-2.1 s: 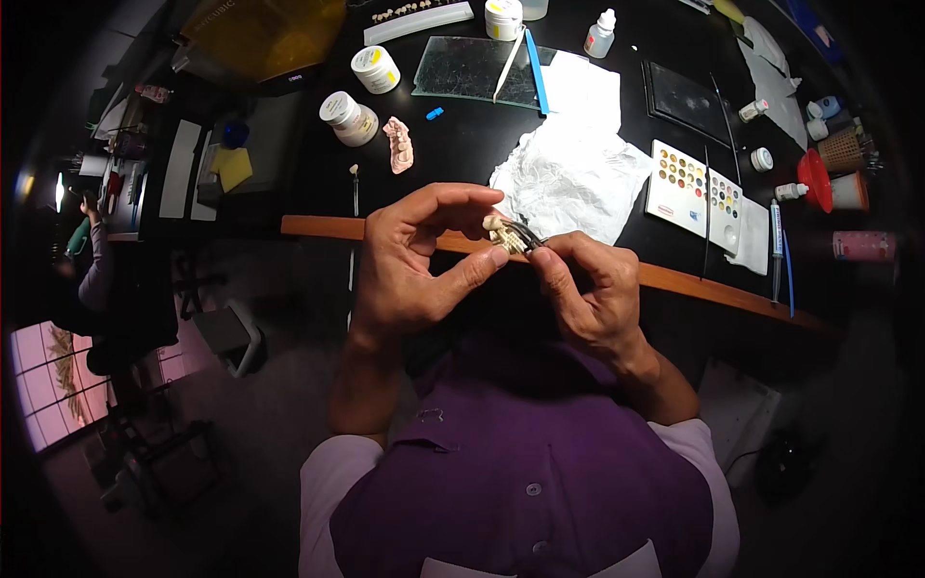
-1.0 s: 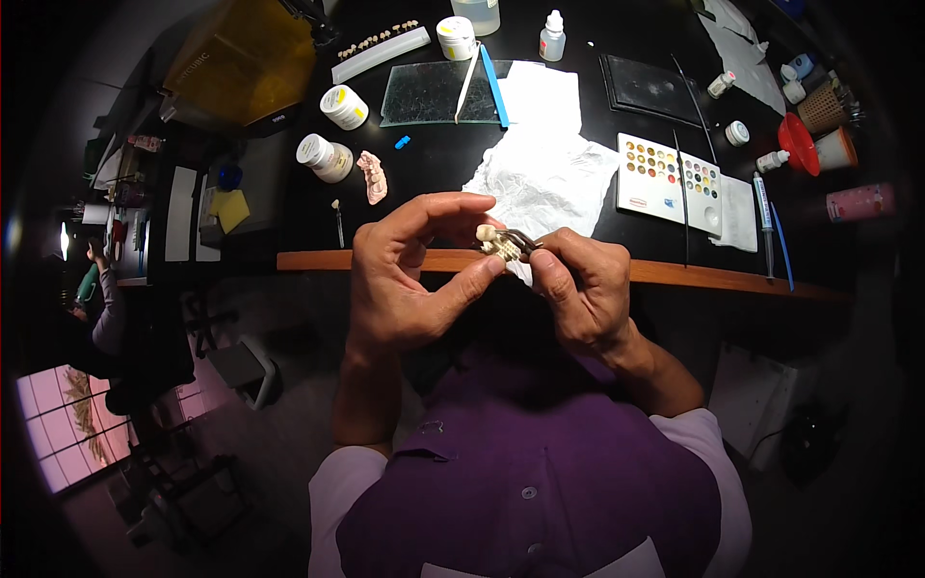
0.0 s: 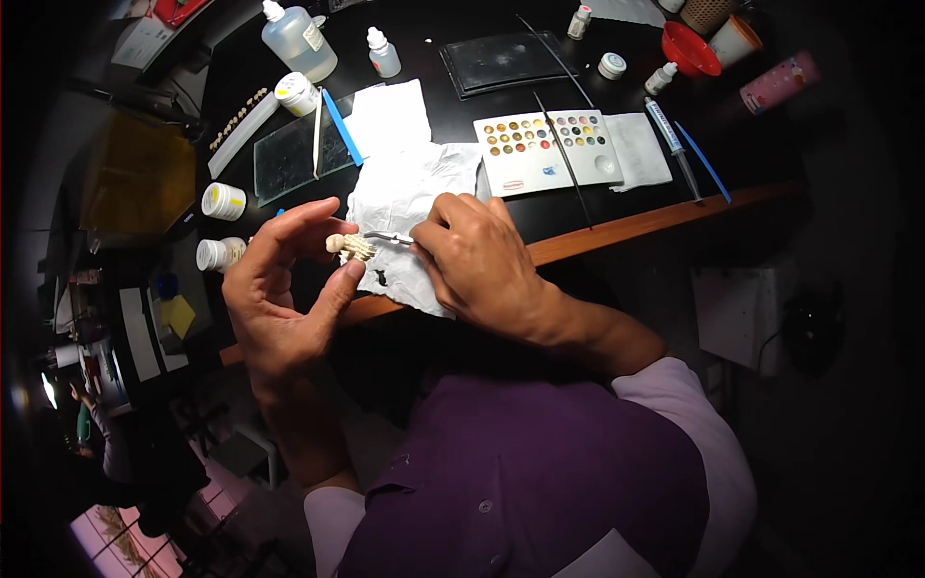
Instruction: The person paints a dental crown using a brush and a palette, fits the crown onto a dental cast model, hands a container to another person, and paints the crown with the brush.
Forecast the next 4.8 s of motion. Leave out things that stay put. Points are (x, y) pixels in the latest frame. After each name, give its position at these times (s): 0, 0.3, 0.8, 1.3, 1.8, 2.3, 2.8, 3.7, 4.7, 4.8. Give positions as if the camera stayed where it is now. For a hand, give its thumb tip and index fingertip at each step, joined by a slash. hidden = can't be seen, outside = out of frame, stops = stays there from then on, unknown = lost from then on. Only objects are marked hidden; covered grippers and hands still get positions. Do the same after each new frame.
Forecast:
dental crown on small white firing stand: (350, 247) (428, 178) (432, 142) (429, 143) (417, 149) (420, 154) (422, 153) (426, 155) (433, 160) (433, 160)
metal tweezers: (402, 241) (424, 244) stops
black fine paintbrush: (564, 159) (564, 159) (564, 157) (649, 155) (669, 174) (678, 172) (681, 172) (683, 182) (521, 198) (519, 198)
left hand: (355, 260)/(332, 198) (422, 193)/(426, 122) (431, 151)/(438, 92) (430, 157)/(417, 71) (415, 157)/(402, 79) (422, 165)/(409, 89) (424, 164)/(412, 90) (427, 169)/(417, 91) (429, 173)/(423, 87) (428, 172)/(423, 87)
right hand: (424, 241)/(428, 233) (438, 249)/(439, 237) (584, 149)/(572, 154) (625, 129)/(635, 116) (675, 162)/(670, 157) (643, 151)/(636, 164) (651, 151)/(641, 165) (659, 159)/(645, 171) (482, 168)/(481, 158) (479, 168)/(480, 158)

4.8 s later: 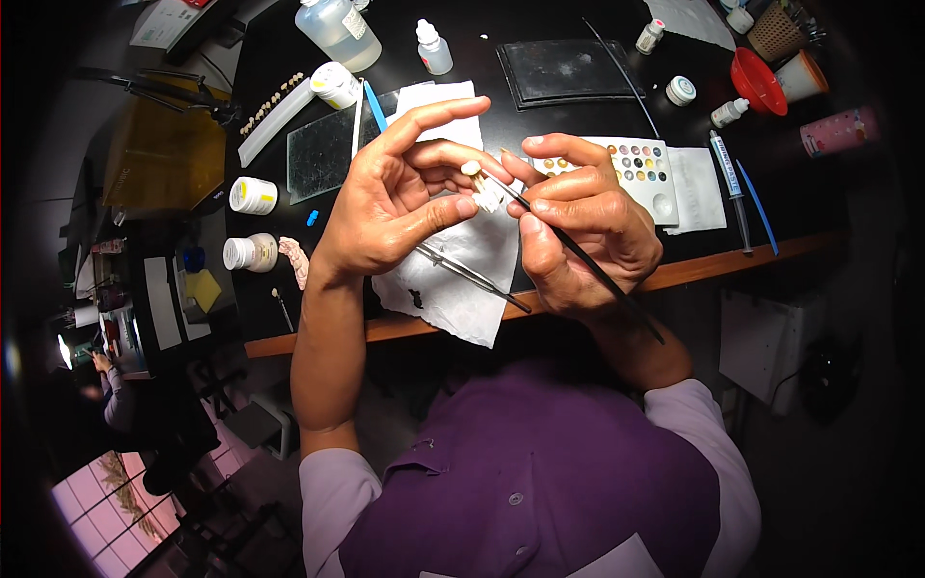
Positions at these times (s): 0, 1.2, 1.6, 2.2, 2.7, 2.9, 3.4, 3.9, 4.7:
dental crown on small white firing stand: (483, 186) (484, 189) (484, 189) (484, 189) (485, 191) (482, 192) (472, 210) stops
black fine paintbrush: (574, 249) (573, 256) (573, 259) (574, 260) (573, 257) (575, 256) (573, 269) (563, 278) (562, 274)
left hand: (477, 202)/(476, 98) (481, 207)/(477, 98) (483, 206)/(483, 98) (484, 209)/(481, 97) (485, 209)/(479, 97) (481, 210)/(474, 97) (466, 224)/(465, 99) (458, 226)/(456, 94) (461, 229)/(458, 97)
right hand: (533, 207)/(537, 201) (534, 212)/(535, 210) (536, 214)/(538, 211) (541, 219)/(541, 214) (536, 211)/(538, 207) (536, 211)/(538, 207) (540, 234)/(545, 227) (522, 247)/(533, 245) (518, 239)/(533, 238)

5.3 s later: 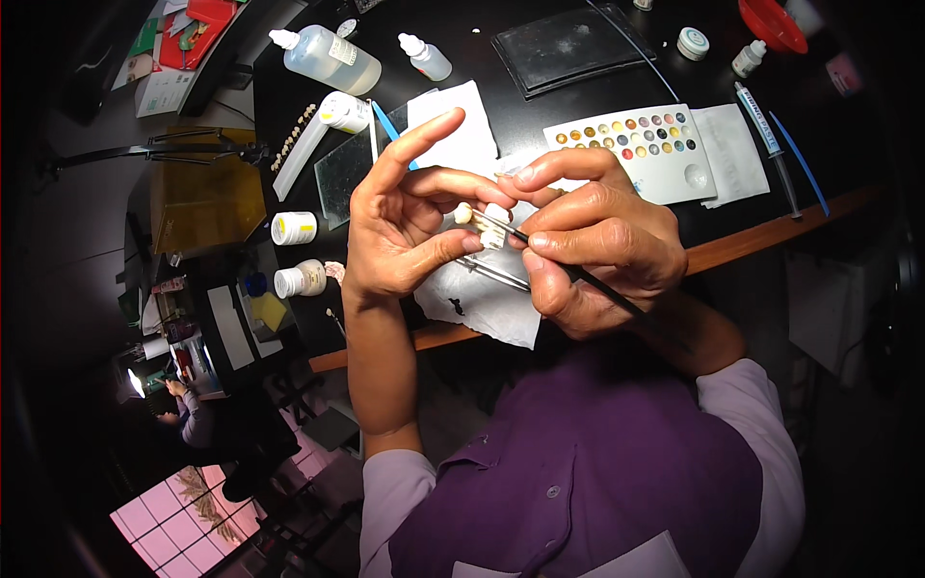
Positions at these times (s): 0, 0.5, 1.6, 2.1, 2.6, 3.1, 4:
dental crown on small white firing stand: (484, 223) (486, 221) (503, 201) (502, 201) (504, 198) (504, 197) (512, 225)
black fine paintbrush: (581, 273) (591, 273) (587, 252) (593, 256) (592, 253) (591, 256) (625, 234)
left hand: (482, 236)/(449, 103) (487, 236)/(453, 102) (494, 223)/(462, 106) (496, 218)/(461, 100) (497, 217)/(463, 105) (498, 219)/(465, 105) (503, 239)/(511, 158)
right hand: (542, 242)/(543, 239) (555, 240)/(550, 233) (547, 219)/(546, 216) (552, 220)/(550, 213) (549, 220)/(550, 216) (547, 222)/(547, 219) (586, 231)/(589, 223)

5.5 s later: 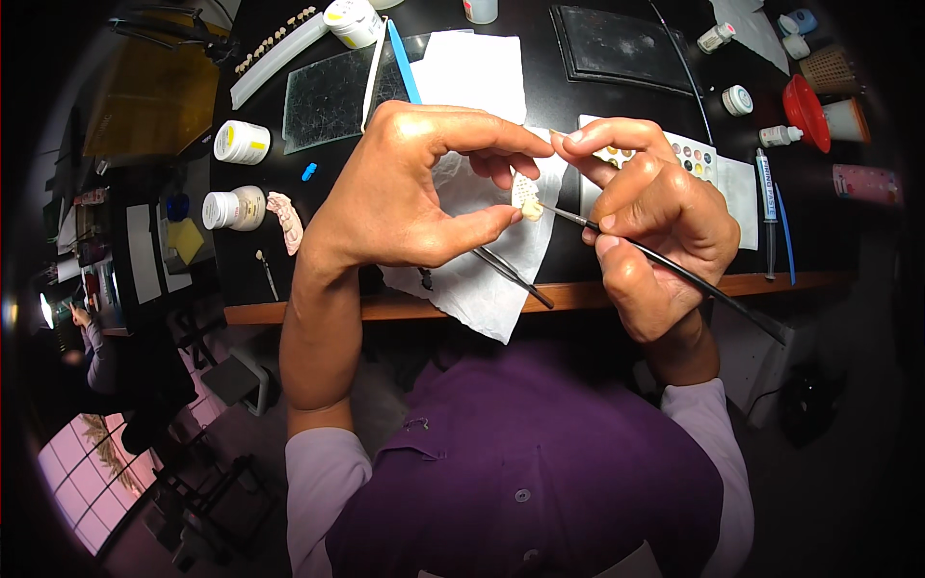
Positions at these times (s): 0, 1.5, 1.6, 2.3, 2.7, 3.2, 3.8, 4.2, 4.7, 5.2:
dental crown on small white firing stand: (528, 198) (526, 202) (525, 202) (523, 200) (523, 204) (507, 172) (497, 165) (496, 162) (487, 152) hidden
black fine paintbrush: (665, 262) (655, 271) (656, 271) (658, 264) (729, 267) (766, 295) (823, 268) (716, 69) (747, 100) (761, 222)
black rectangular palette lid: (626, 48) (626, 48) (626, 48) (626, 48) (626, 48) (626, 48) (626, 48) (627, 56) (641, 80) (658, 172)
long blue-grey paintbrush: (687, 66) (687, 66) (687, 66) (687, 66) (687, 66) (687, 66) (687, 66) (681, 68) (691, 78) (710, 160)
left hand: (495, 202)/(544, 143) (495, 207)/(537, 167) (494, 206)/(536, 166) (495, 205)/(535, 167) (494, 209)/(531, 165) (494, 181)/(524, 136) (478, 178)/(507, 129) (478, 176)/(500, 127) (471, 164)/(490, 118) unknown
right hand: (616, 229)/(622, 228) (613, 240)/(624, 241) (612, 238)/(623, 243) (606, 227)/(614, 228) (675, 218)/(684, 208) (727, 247)/(732, 246) (761, 176)/(754, 161) (667, 96)/(681, 41) (692, 125)/(699, 67) (698, 214)/(697, 129)

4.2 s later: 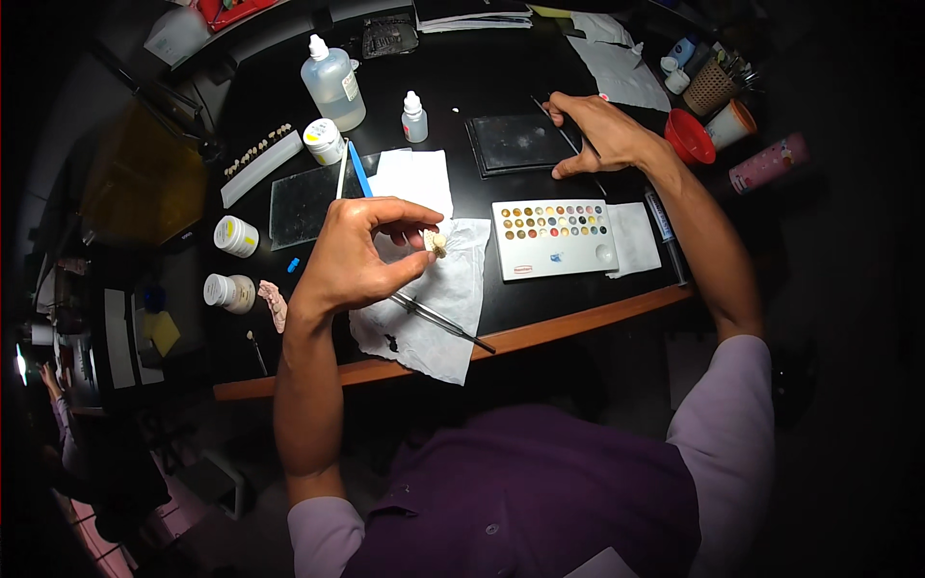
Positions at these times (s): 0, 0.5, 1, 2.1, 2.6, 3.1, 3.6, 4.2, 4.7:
dental crown on small white firing stand: (435, 243) (428, 237) hidden (435, 270) (514, 244) (509, 182) (470, 187) (478, 179) (481, 178)
black fine paintbrush: (581, 134) (601, 147) (630, 225) (622, 246) (609, 256) (600, 240) stops
black rectangular palette lid: (526, 144) (537, 161) (560, 228) (546, 235) stops
long blue-grey paintbrush: (569, 142) (575, 147) (599, 205) (573, 235) stops
right hand: (562, 168)/(567, 119) (583, 184)/(581, 136) (602, 251)/(585, 185) (584, 209)/(596, 206) (616, 206)/(579, 165) (616, 218)/(577, 173) (617, 200)/(606, 169) (635, 221)/(629, 195) (674, 228)/(667, 203)

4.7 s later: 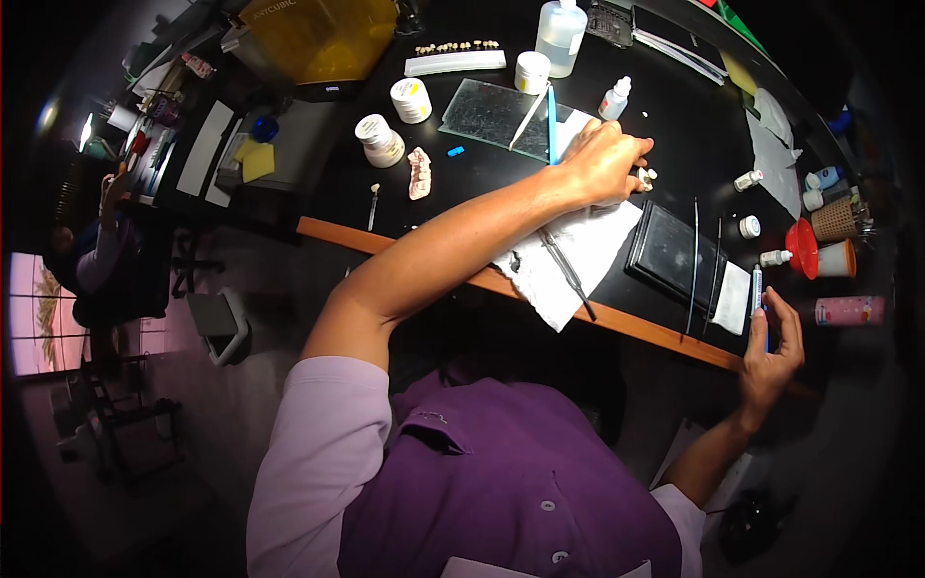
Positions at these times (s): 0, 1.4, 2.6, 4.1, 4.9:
pink dental cast model: (419, 173) (534, 254) (545, 282) (574, 287) (563, 296)
small metal-lined dental crown: hidden (518, 260) (522, 277) (556, 286) (562, 291)
left hand: (640, 182)/(646, 137) (522, 277)/(524, 244) (507, 268)/(531, 269) (544, 288)/(561, 276) (536, 306)/(560, 285)
right hand: (765, 308)/(770, 284) (567, 290)/(587, 224) (564, 291)/(573, 248) (577, 293)/(593, 247) (580, 298)/(583, 259)

